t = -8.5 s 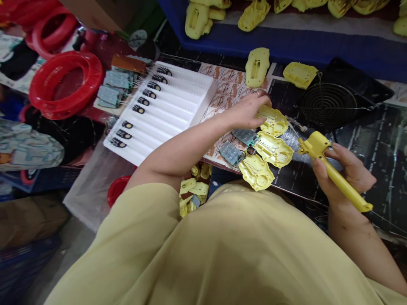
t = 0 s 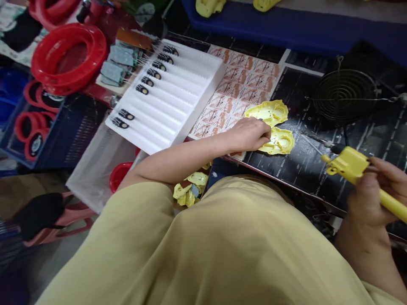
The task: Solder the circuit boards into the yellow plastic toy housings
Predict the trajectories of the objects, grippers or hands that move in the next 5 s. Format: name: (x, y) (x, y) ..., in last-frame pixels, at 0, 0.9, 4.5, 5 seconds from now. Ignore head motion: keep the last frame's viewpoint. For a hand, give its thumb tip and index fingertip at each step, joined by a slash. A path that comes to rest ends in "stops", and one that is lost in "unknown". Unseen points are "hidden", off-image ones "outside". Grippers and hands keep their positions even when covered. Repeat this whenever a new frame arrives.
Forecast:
yellow soldering gun: (366, 180) (329, 188) hidden hidden
right hand: (354, 173)/(380, 163) (311, 184)/(317, 189) unknown

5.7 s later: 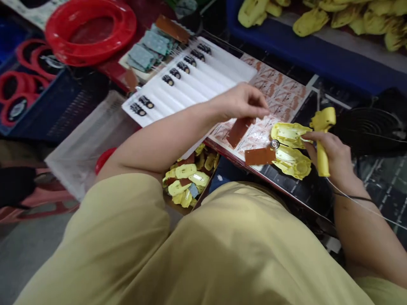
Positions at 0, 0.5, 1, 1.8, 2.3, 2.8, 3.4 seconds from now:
yellow soldering gun: (322, 140) (346, 161) (376, 199) (365, 195) (357, 195) (346, 197) (343, 195)
yellow toy housing: (291, 135) (306, 143) stops
brown-backed circuit board: (239, 130) (260, 143) hidden hidden hidden hidden hidden
left hand: (264, 111)/(264, 112) (289, 138)/(292, 141) (289, 137)/(293, 139) (290, 137)/(291, 139) (290, 136)/(292, 139) (287, 138)/(289, 140) (287, 138)/(289, 141)
right hand: (302, 142)/(300, 140) (318, 161)/(316, 157) (353, 189)/(385, 176) (339, 181)/(346, 188) (335, 185)/(373, 174) (327, 187)/(339, 187) (327, 183)/(335, 191)

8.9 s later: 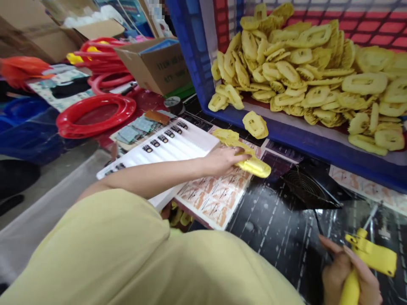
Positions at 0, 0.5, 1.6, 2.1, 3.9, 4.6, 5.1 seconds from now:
yellow soldering gun: (362, 264) (346, 261) (318, 263) (296, 239) (290, 243) (300, 254) (282, 245)
yellow toy housing: (256, 167) (273, 224) (288, 241) (270, 230) (243, 243) stops
yellow toy housing: (242, 150) (250, 182) (255, 192) (255, 188) (257, 194) stops
yellow toy housing: hidden hidden (240, 177) (231, 177) (237, 179) stops
green circuit board: hidden hidden hidden hidden (148, 146) (267, 239) (247, 231)
left hand: (235, 165)/(249, 155) (251, 224)/(265, 211) (243, 197)/(256, 192) (240, 206)/(253, 195) (134, 152)/(144, 161) (237, 226)/(251, 205) (248, 198)/(249, 203)
right hand: (327, 246)/(331, 229) (301, 250)/(318, 251) (288, 257)/(292, 251) (288, 243)/(279, 239) (268, 238)/(269, 231) (266, 241)/(277, 249) (258, 245)/(264, 239)

